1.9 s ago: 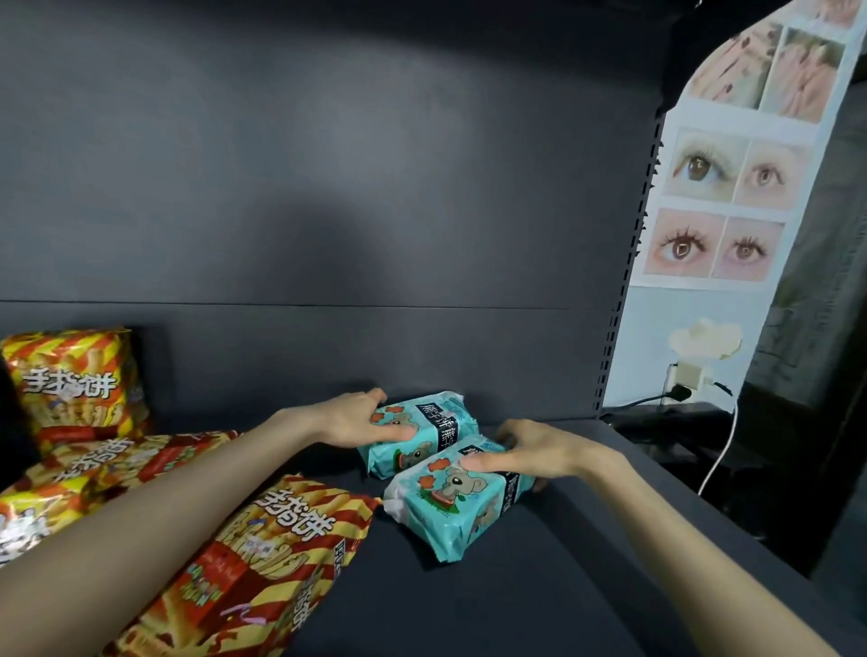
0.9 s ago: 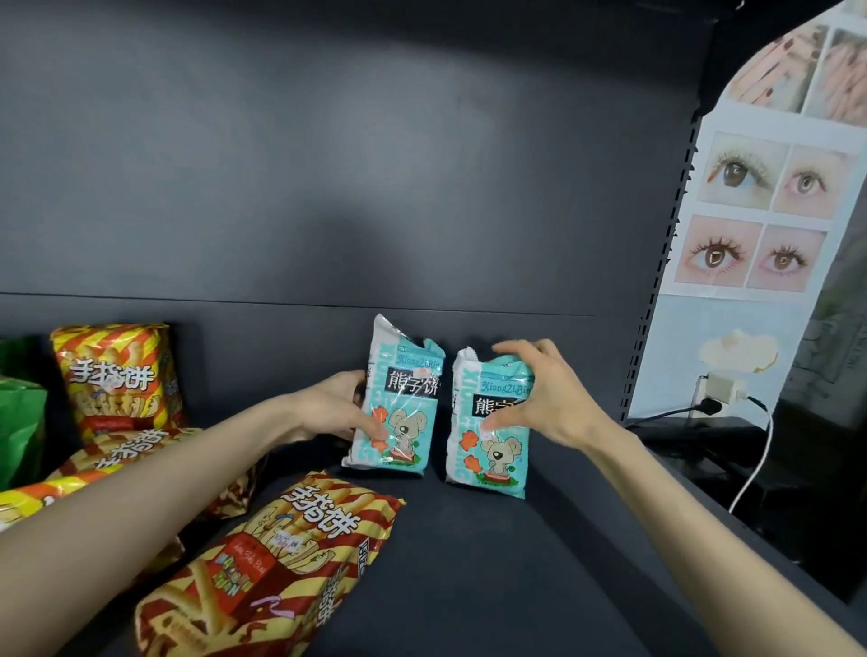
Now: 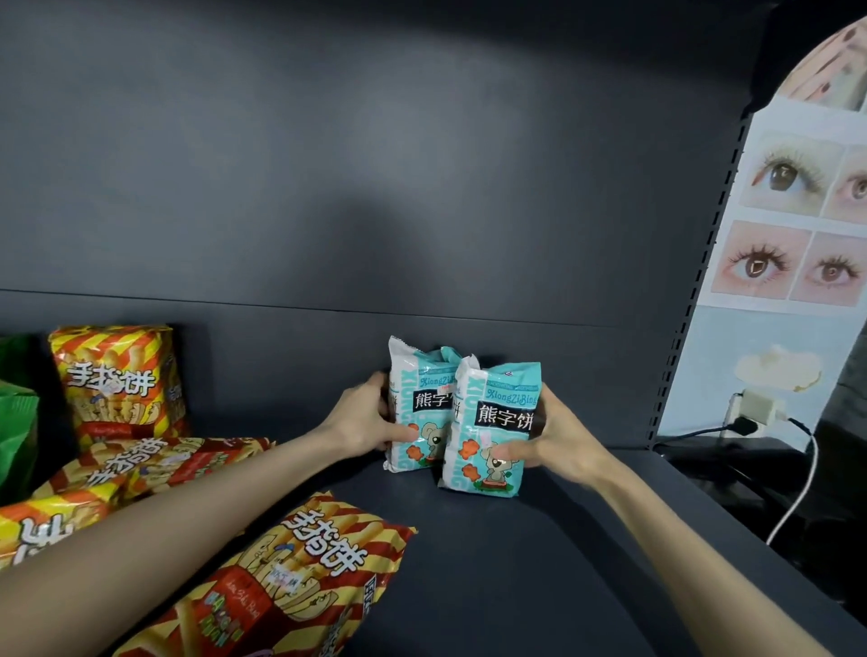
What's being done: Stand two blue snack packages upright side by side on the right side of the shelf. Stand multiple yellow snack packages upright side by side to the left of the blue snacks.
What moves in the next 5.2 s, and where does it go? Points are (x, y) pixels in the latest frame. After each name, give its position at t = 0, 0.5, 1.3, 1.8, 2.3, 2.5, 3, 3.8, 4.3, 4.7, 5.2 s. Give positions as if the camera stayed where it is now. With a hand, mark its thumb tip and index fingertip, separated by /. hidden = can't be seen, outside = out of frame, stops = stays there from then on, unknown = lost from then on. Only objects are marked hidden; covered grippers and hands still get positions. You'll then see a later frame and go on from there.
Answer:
blue bear biscuit pack: (421, 406) (416, 404) (418, 363) (422, 360) (409, 373) stops
blue bear biscuit pack: (492, 427) (474, 437) (437, 431) stops
yellow and dark red striped snack bag: (282, 585) (282, 585) (282, 585) (282, 585) (282, 585) (282, 585) (282, 585) (282, 585) (264, 585) (258, 585) (258, 499)
yellow and dark red striped snack bag: (156, 465) (156, 465) (156, 465) (156, 465) (156, 465) (156, 465) (156, 465) (156, 465) (184, 487) (157, 486) (152, 434)
left hand: (415, 433)/(401, 390) (408, 378)/(415, 385) (431, 429)/(431, 416) (434, 424)/(428, 408) (415, 415)/(392, 410) (402, 422)/(383, 398) (278, 482)/(274, 408) (156, 479)/(161, 423) (181, 509)/(207, 414) (181, 499)/(190, 439) (182, 432)/(180, 342)
right hand: (496, 458)/(500, 393) (485, 462)/(481, 397) (449, 480)/(442, 405) (452, 479)/(450, 428) (471, 459)/(488, 421) (479, 457)/(491, 424) (410, 485)/(420, 438) (213, 596)/(332, 472) (226, 555)/(350, 469) (210, 572)/(331, 478) (238, 503)/(291, 386)

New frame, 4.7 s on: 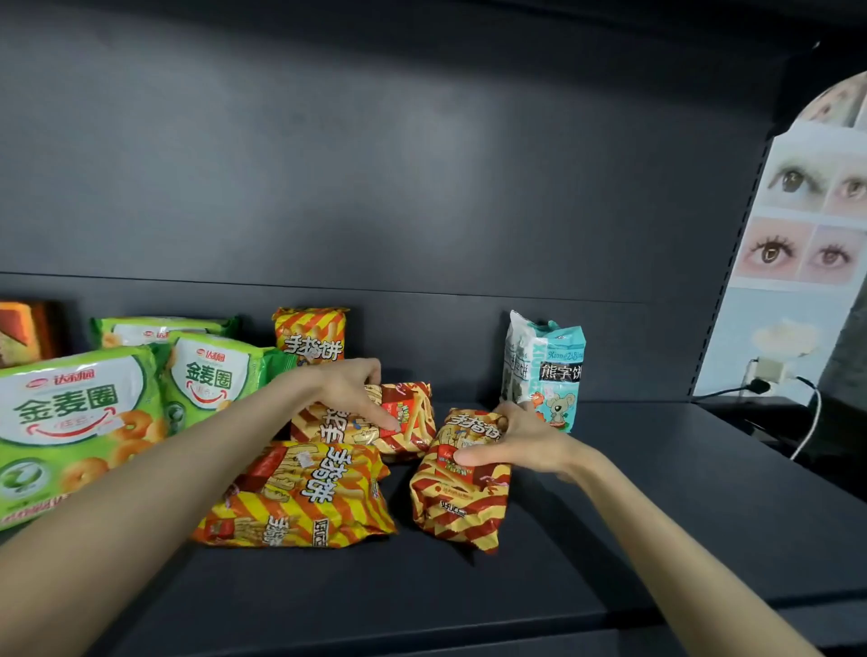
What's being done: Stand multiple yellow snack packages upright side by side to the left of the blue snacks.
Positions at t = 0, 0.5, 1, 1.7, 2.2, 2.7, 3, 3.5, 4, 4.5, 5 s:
yellow and dark red striped snack bag: (463, 475) (477, 412) (475, 410) (475, 413) (470, 400) (469, 391) (470, 381) (458, 378) stops
yellow and dark red striped snack bag: (370, 419) (370, 381) (390, 396) (382, 398) (396, 391) (408, 376) (419, 368) (431, 322) (442, 317) stops
left hand: (400, 423)/(379, 388) (402, 376)/(375, 317) (408, 395)/(380, 339) (387, 410)/(382, 337) (420, 345)/(398, 314) (403, 378)/(383, 320) (417, 362)/(400, 313) (448, 390)/(421, 343) (449, 388)/(439, 354) stops
right hand: (452, 458)/(485, 413) (462, 416)/(483, 341) (457, 418)/(526, 317) (462, 424)/(491, 363) (457, 415)/(489, 351) (463, 420)/(491, 352) (465, 408)/(491, 347) (454, 403)/(479, 350) (456, 404)/(476, 355) (459, 432)/(472, 369) (458, 429)/(467, 370)

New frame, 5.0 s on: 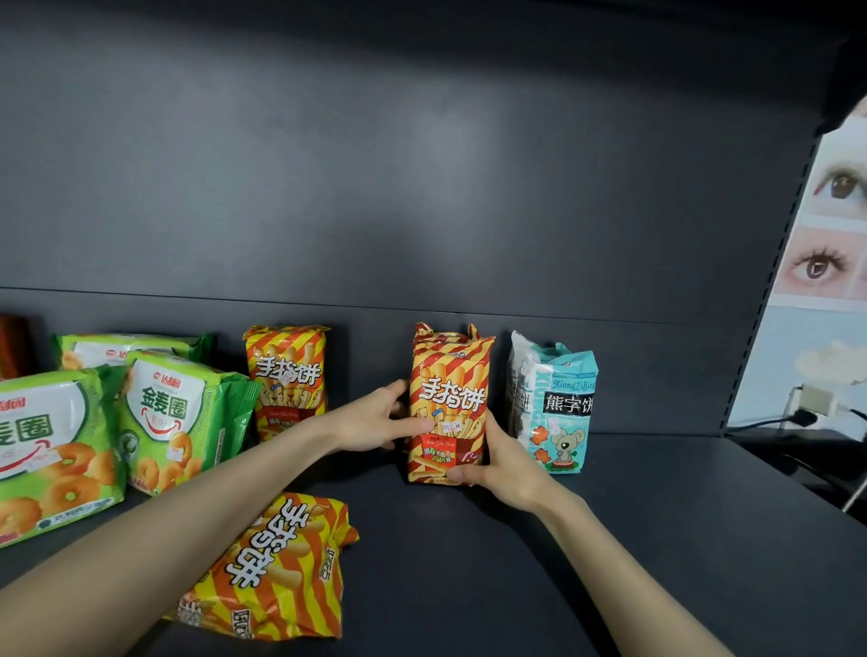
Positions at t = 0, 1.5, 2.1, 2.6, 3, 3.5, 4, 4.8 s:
yellow and dark red striped snack bag: (448, 409) (468, 411) stops
yellow and dark red striped snack bag: (435, 336) (457, 335) (449, 357) stops
yellow and orange striped snack bag: (264, 566) (264, 566) (264, 566) (264, 566) (263, 544) (285, 467) (319, 394) (345, 405)
left hand: (435, 422)/(426, 384) (447, 404)/(433, 394) (278, 395)/(275, 352) (198, 416)/(222, 368) (220, 444)/(248, 406) (251, 496)/(283, 436) (264, 372)/(267, 346) (292, 344)/(304, 325)
right hand: (445, 469)/(460, 399) (495, 463)/(510, 443) (376, 414)/(384, 374) (233, 474)/(287, 421) (216, 548)/(297, 487) (283, 425)/(327, 336) (328, 385)/(358, 346) (352, 393)/(373, 365)

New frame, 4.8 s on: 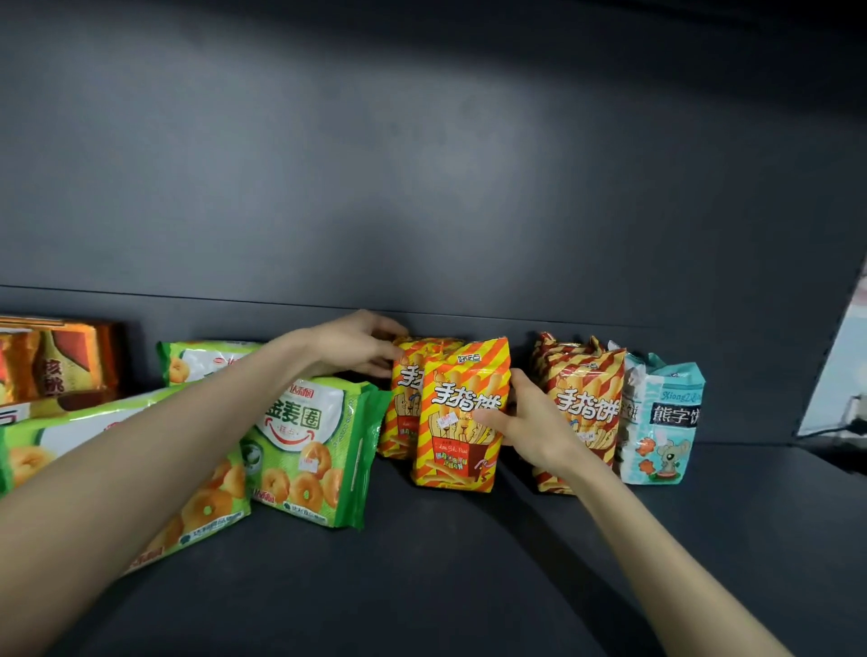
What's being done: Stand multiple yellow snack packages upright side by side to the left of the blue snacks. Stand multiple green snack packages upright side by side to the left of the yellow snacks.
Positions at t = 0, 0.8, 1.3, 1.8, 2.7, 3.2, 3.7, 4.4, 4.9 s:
yellow and orange striped snack bag: (410, 397) (410, 394) (417, 393) (421, 393) hidden hidden hidden (388, 378) (388, 378)
green ring biscuit pack: (129, 477) (129, 477) (129, 477) (129, 477) (129, 477) (129, 477) (129, 477) (150, 484) (185, 479)
green ring biscuit pack: (309, 448) (309, 448) (309, 448) (309, 448) (309, 448) (309, 448) (309, 448) (306, 446) (285, 424)
left hand: (408, 354)/(406, 333) (426, 400)/(422, 344) (429, 420)/(439, 343) (436, 420)/(432, 348) (441, 405)/(430, 341) (441, 376)/(427, 328) (332, 366)/(330, 326) (80, 494)/(120, 387) (112, 475)/(172, 379)
right hand: (473, 405)/(484, 375) (445, 463)/(466, 377) (451, 474)/(473, 385) (459, 469)/(476, 384) (443, 468)/(461, 394) (474, 452)/(478, 418) (432, 389)/(441, 350) (272, 419)/(336, 356) (276, 352)/(276, 376)

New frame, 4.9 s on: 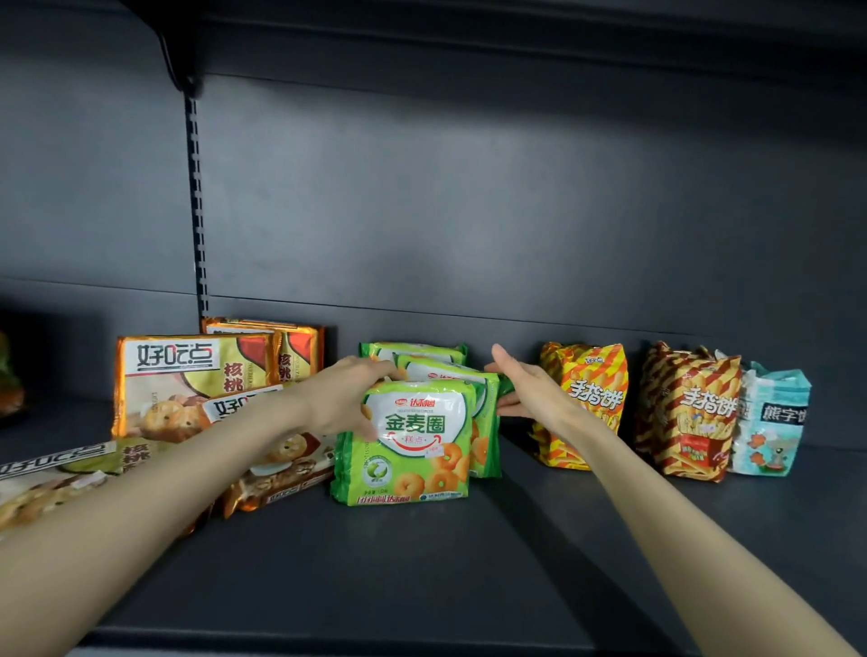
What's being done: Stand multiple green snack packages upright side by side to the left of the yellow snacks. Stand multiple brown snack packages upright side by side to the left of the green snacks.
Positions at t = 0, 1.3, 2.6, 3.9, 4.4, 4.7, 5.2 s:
green ring biscuit pack: (406, 443) (407, 438) (460, 425) (483, 428) stops
green ring biscuit pack: (467, 406) (414, 371) (462, 366) (483, 368) (448, 372) stops
green ring biscuit pack: (410, 356) (411, 352) (461, 352) (483, 355) (408, 349) stops
brown walnut cookie pack: (74, 488) (74, 488) (74, 488) (74, 488) (74, 488) (74, 488) (31, 517)
brown walnut cookie pack: (271, 447) (271, 447) (271, 447) (271, 447) (271, 447) (271, 447) (246, 450)
left hand: (380, 433)/(404, 368) (379, 429)/(385, 376) (432, 417)/(436, 343) (453, 431)/(462, 348) (400, 351)/(398, 316) (287, 371)/(283, 342) (105, 467)/(133, 419)
right hand: (489, 349)/(475, 368) (436, 423)/(444, 367) (476, 429)/(490, 355) (498, 438)/(496, 353) (456, 358)/(459, 315) (359, 361)/(367, 322) (254, 437)/(301, 403)

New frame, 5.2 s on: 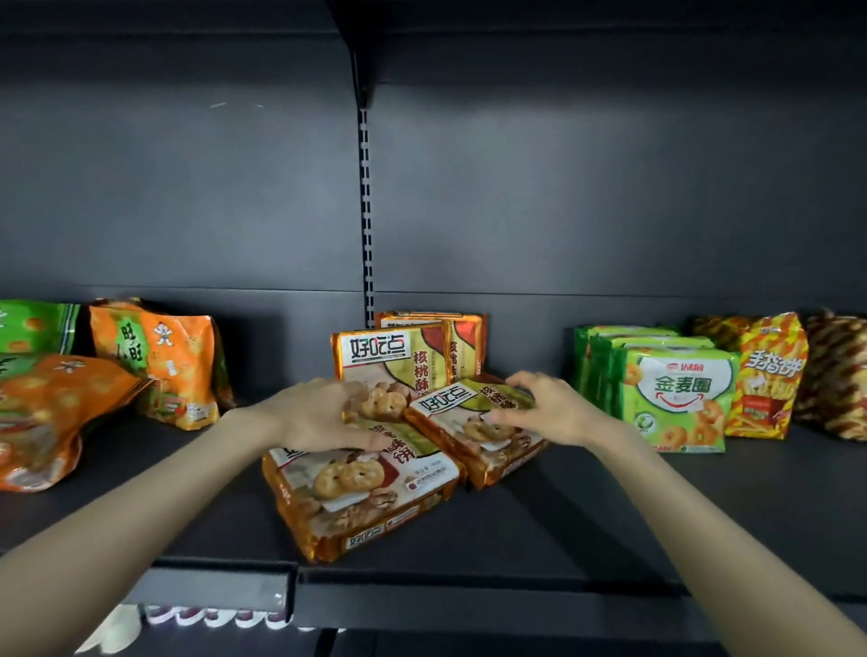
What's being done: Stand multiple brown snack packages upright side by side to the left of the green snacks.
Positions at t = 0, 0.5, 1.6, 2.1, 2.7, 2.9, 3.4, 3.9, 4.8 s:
brown walnut cookie pack: (363, 484) (367, 481) (372, 426) (399, 414) (412, 413) (419, 412) (425, 396) stops
brown walnut cookie pack: (481, 427) (480, 426) (467, 386) (462, 389) (449, 349) (446, 344) (431, 340) stops
brown walnut cookie pack: (393, 368) (393, 368) (393, 368) (393, 368) (410, 335) (419, 331) (425, 327) stops
left hand: (397, 443)/(374, 404) (366, 477)/(329, 470) (363, 432)/(322, 378) (395, 427)/(362, 368) (403, 436)/(385, 380) (407, 437)/(401, 391) (417, 422)/(393, 356) (407, 406)/(400, 381) (409, 410)/(397, 395)
right hand: (485, 415)/(502, 384) (479, 428)/(533, 396) (483, 377)/(490, 361) (485, 346)/(472, 359) (447, 413)/(469, 355) (447, 414)/(466, 350) (446, 407)/(466, 347) (446, 375)/(454, 347) (449, 376)/(466, 348)

